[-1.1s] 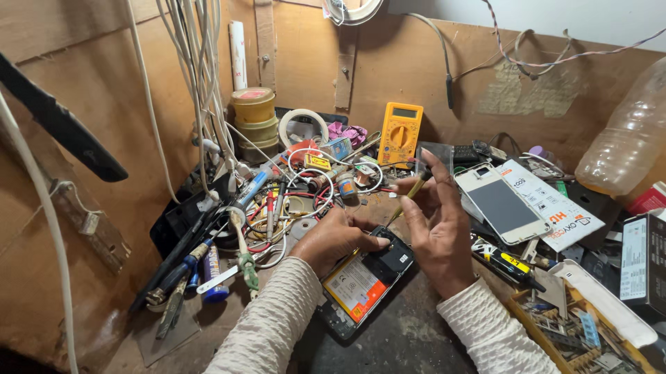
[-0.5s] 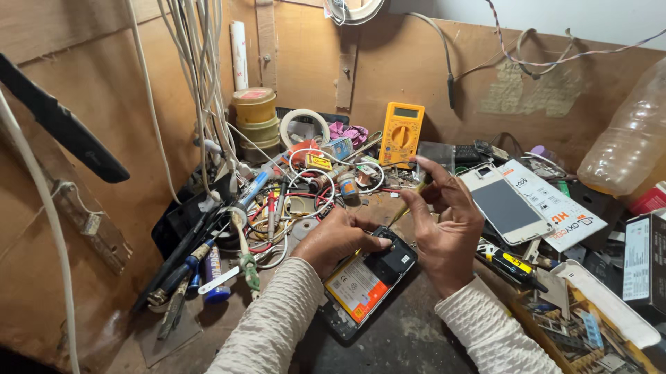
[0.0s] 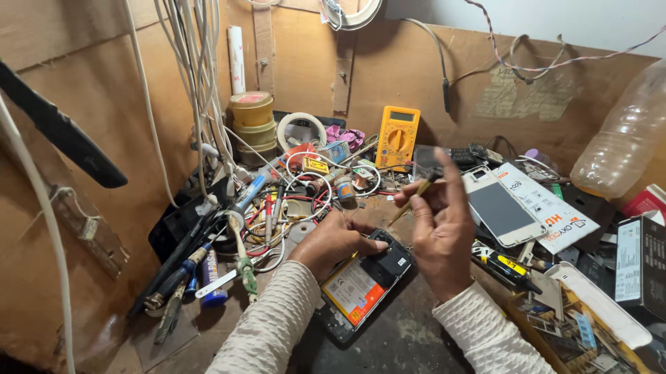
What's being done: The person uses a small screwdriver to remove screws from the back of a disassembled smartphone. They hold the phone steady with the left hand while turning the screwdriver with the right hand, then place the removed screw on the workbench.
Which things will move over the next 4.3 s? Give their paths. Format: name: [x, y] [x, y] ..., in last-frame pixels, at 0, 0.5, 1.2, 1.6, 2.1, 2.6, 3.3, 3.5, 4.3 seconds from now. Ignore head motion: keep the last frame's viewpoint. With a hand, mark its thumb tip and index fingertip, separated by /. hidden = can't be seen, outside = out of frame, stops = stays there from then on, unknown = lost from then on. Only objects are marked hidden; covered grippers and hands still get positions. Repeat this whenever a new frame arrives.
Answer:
small yellow-handled screwdriver: [413, 198] [404, 220] [407, 221] [402, 223] [397, 221] [405, 218] [395, 220] [395, 220] [445, 199]
left hand: [382, 249]/[388, 237] [385, 249]/[394, 226] [389, 247]/[395, 233] [389, 247]/[395, 235] [389, 247]/[392, 234] [388, 246]/[395, 226] [387, 247]/[394, 232] [387, 247]/[395, 228] [381, 248]/[377, 245]
right hand: [413, 195]/[438, 152] [392, 229]/[396, 223] [399, 229]/[403, 222] [397, 232]/[400, 223] [400, 229]/[404, 223] [398, 226]/[399, 215] [393, 229]/[402, 224] [394, 229]/[401, 221] [431, 190]/[424, 199]

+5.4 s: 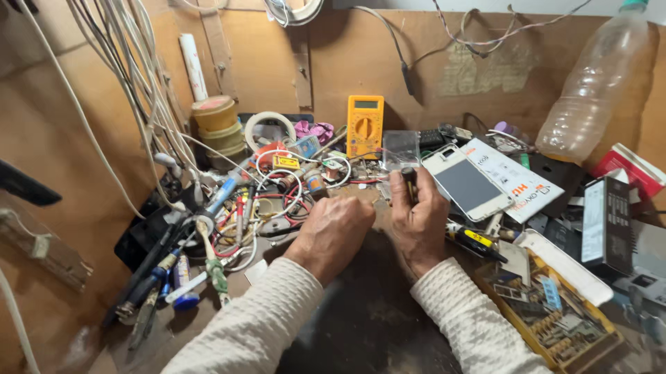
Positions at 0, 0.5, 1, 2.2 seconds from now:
small yellow-handled screwdriver: [410, 185] [410, 187] [417, 182] [380, 178]
opened black smartphone with orange battery: hidden hidden [350, 184] [341, 267]
left hand: [354, 219]/[354, 224] [356, 222]/[354, 229] [346, 183]/[348, 179] [355, 227]/[358, 219]
right hand: [395, 172]/[403, 180] [394, 173]/[401, 185] [403, 170]/[403, 181] [379, 170]/[393, 142]

